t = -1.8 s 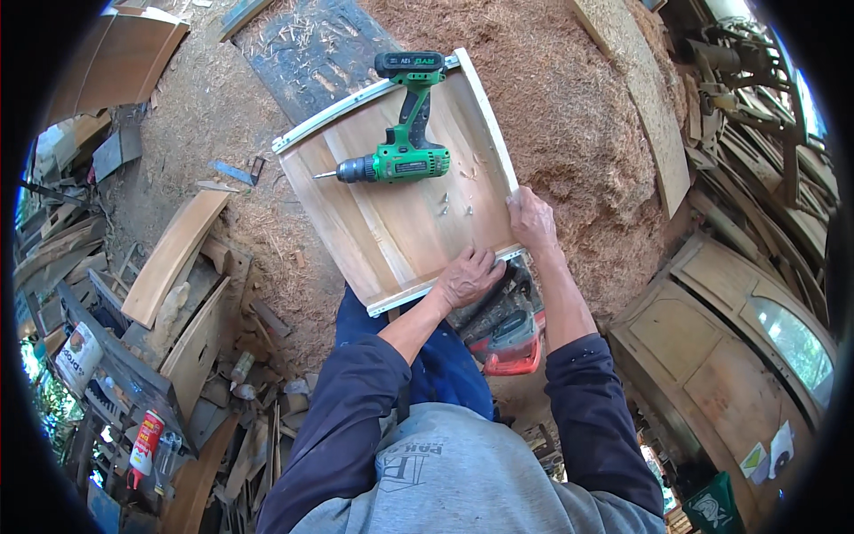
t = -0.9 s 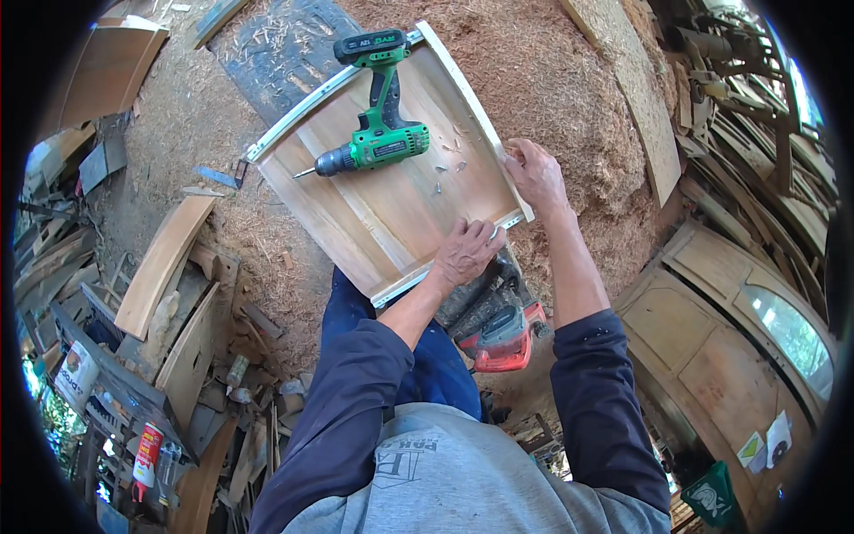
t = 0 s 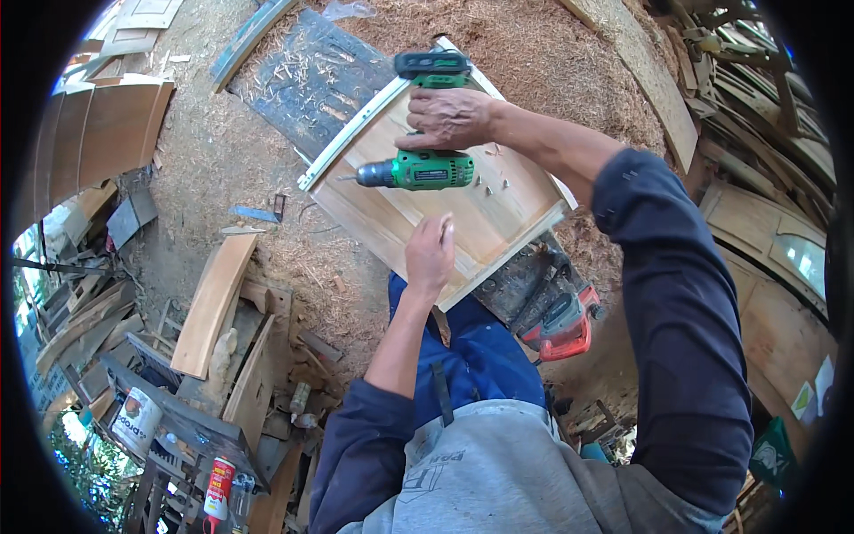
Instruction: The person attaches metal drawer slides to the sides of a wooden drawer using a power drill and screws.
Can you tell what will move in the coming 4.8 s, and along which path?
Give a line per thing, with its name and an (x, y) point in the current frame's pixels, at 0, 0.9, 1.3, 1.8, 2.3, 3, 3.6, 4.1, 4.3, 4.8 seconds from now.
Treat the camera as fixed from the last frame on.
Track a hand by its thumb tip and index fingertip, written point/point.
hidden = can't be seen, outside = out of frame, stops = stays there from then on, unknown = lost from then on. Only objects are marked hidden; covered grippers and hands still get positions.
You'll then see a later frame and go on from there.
green cordless drill: (427, 163) (563, 370) (578, 368) (587, 367) (576, 376) (568, 381) (577, 382) (590, 376) (591, 367) (590, 356)
white metal drawer slide: hidden (569, 267) (569, 267) (569, 267) (569, 267) (538, 240) (543, 243) (550, 242) (542, 239) (529, 235)
small screw: (447, 226) (497, 266) (518, 284) (541, 284) (551, 293) (558, 281) (565, 276) (575, 270) (573, 262) (566, 249)
left hand: (445, 227)/(443, 215) (489, 229)/(489, 227) (525, 268)/(525, 266) (535, 268)/(541, 281) (544, 273)/(543, 284) (524, 258)/(524, 242) (522, 254)/(522, 241) (534, 257)/(532, 232) (524, 253)/(525, 227) (516, 243)/(516, 217)
right hand: (431, 134)/(402, 141) (546, 391)/(564, 359) (563, 386)/(592, 344) (574, 383)/(598, 346) (570, 382)/(595, 345) (560, 379)/(586, 351) (595, 361)/(578, 358) (583, 376)/(597, 344) (586, 364)/(599, 336) (575, 355)/(601, 323)

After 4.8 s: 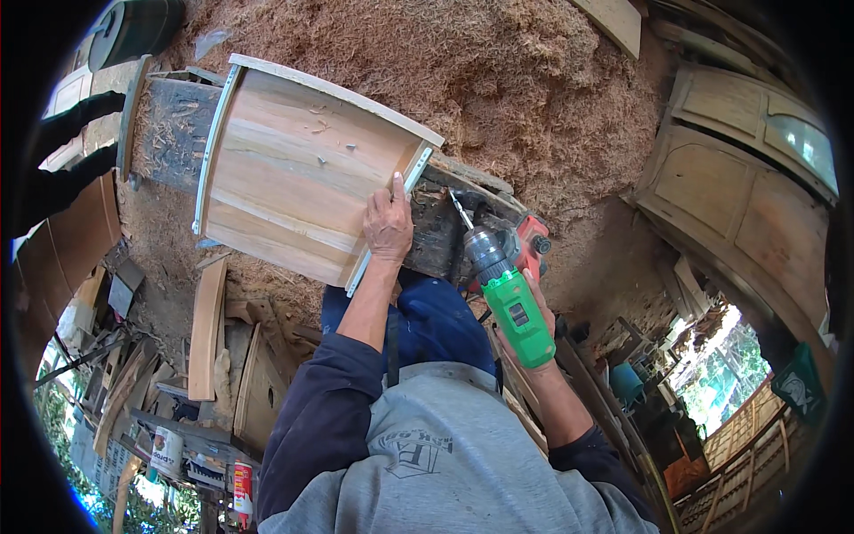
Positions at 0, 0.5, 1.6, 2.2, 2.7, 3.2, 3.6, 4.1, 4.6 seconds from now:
green cordless drill: (515, 312) (506, 280) (488, 216) (485, 213) (485, 184) stops
white metal drawer slide: (406, 191) (410, 169) (419, 158) (421, 159) (423, 157) (427, 159) stops
left hand: (407, 200)/(395, 173) (407, 192)/(414, 161) (417, 186)/(422, 157) (417, 181)/(412, 154) (418, 182)/(412, 153) (421, 183)/(415, 155) stops
right hand: (495, 314)/(519, 271) (490, 295)/(515, 242) (485, 251)/(493, 191) (482, 243)/(486, 195) (492, 223)/(487, 169) (497, 222)/(484, 154) (494, 213)/(476, 148) stops

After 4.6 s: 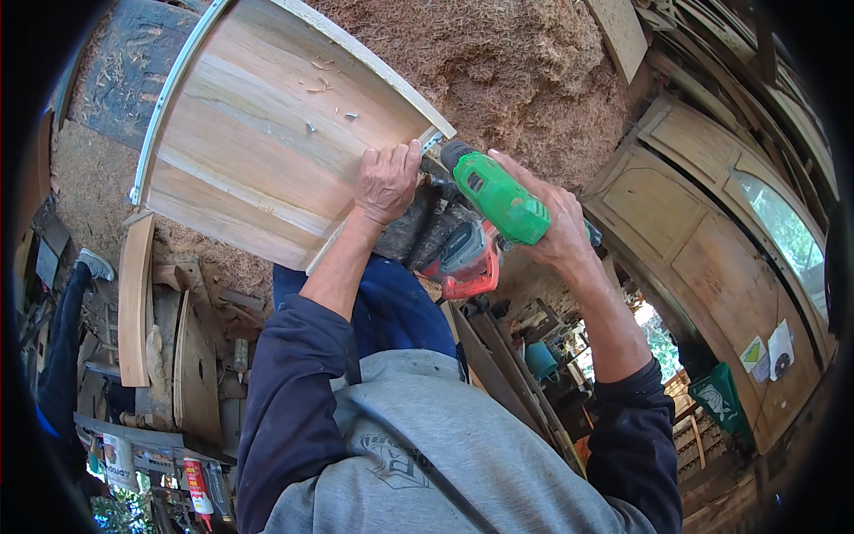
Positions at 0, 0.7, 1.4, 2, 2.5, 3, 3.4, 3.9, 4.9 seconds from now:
green cordless drill: (498, 195) (495, 195) (494, 195) (511, 197) (505, 189) (524, 216) (489, 295) (425, 342) (365, 360)
white metal drawer slide: (428, 142) (429, 142) (430, 141) (430, 142) (429, 139) (370, 203) stops
small screw: (351, 115) (351, 115) (351, 115) (351, 115) (351, 115) (343, 186) (341, 235) (340, 284) (331, 280)
left hand: (416, 167)/(414, 141) (414, 167)/(416, 141) (417, 165)/(417, 141) (416, 163)/(415, 140) (416, 164)/(416, 139) (353, 128)/(356, 111) (355, 147)/(360, 142) (336, 274)/(342, 278) (328, 265)/(339, 264)
right hand: (502, 221)/(499, 155) (497, 215)/(492, 149) (509, 192)/(477, 148) (515, 164)/(475, 152) (508, 158)/(467, 152) (540, 191)/(494, 184) (486, 306)/(488, 264) (425, 344)/(424, 310) (380, 357)/(359, 335)

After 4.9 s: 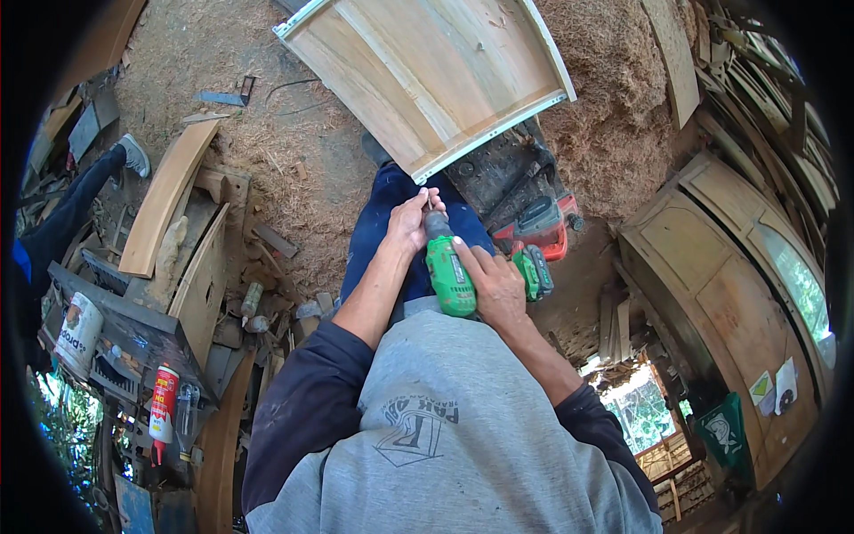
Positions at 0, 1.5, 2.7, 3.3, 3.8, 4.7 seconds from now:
green cordless drill: (454, 274) (451, 244) (449, 238) (447, 235) stops
left hand: (423, 188)/(435, 191) (429, 178)/(437, 181) (426, 180)/(439, 183) (423, 175)/(433, 194) stops
right hand: (468, 275)/(460, 240) (453, 260)/(459, 208) (465, 249)/(451, 201) (469, 232)/(443, 199) (471, 227)/(439, 197) (467, 219)/(437, 196)

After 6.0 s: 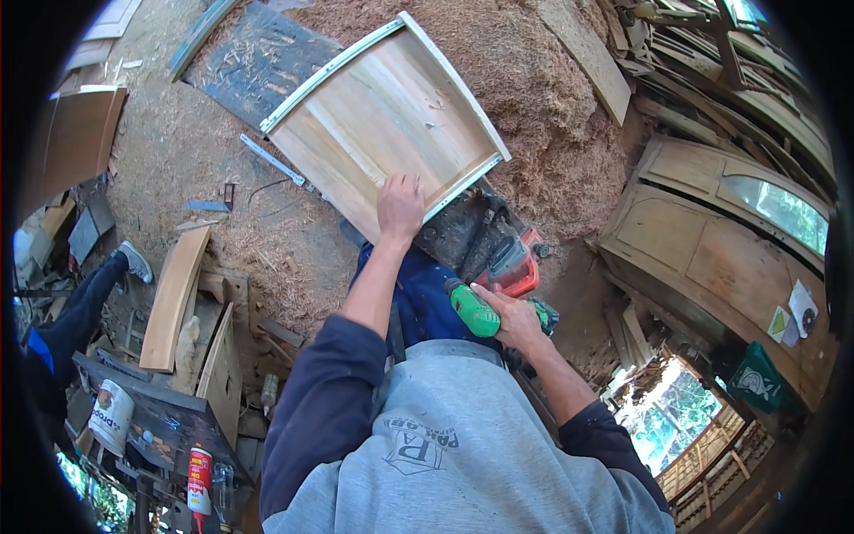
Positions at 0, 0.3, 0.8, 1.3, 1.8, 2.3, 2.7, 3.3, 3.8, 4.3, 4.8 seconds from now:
green cordless drill: (475, 310) (487, 316) (499, 296) (512, 275) (496, 274) (478, 254) (477, 254) (479, 253) (477, 239) stops
small screw: hidden hidden hidden (463, 223) (460, 217) (446, 211) hidden hidden hidden hidden hidden
left hand: (419, 187)/(416, 183) (426, 129)/(430, 126) (425, 191)/(422, 189) (438, 217)/(445, 224) (440, 216)/(446, 221) (425, 213)/(434, 212) stops
right hand: (487, 322)/(476, 285) (490, 330)/(490, 292) (502, 311)/(507, 271) (506, 291)/(515, 248) (499, 283)/(502, 244) (484, 267)/(485, 226) (481, 266)/(485, 226) (483, 266)/(485, 224) (486, 254)/(483, 211) (489, 254)/(482, 210) (490, 248)/(482, 210)

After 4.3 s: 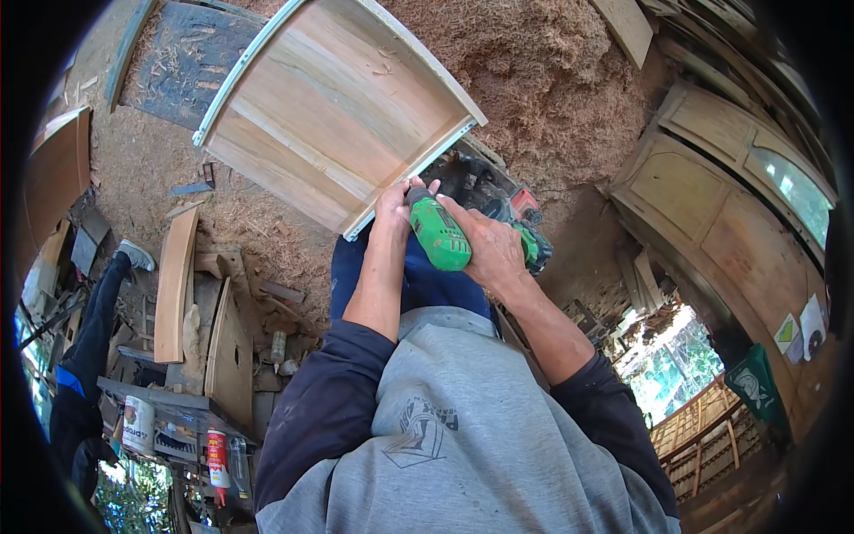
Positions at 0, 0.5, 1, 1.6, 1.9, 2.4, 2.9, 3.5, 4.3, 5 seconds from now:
green cordless drill: (440, 231) (441, 230) (441, 233) (440, 229) (439, 231) (439, 231) (437, 240) (439, 237) (430, 209) (424, 212)
left hand: (405, 179)/(409, 178) (403, 178)/(411, 179) (399, 178)/(411, 181) (400, 178)/(411, 181) (401, 177)/(413, 181) (399, 178)/(413, 181) (401, 177)/(415, 179) (403, 168)/(425, 173) (302, 212)/(316, 211) (322, 269)/(317, 271)
right hand: (454, 248)/(445, 198) (455, 241)/(443, 198) (457, 245)/(440, 196) (458, 236)/(437, 195) (459, 231)/(438, 196) (458, 224)/(433, 194) (451, 219)/(429, 205) (445, 217)/(437, 210) (448, 226)/(439, 196) (437, 197)/(439, 169)

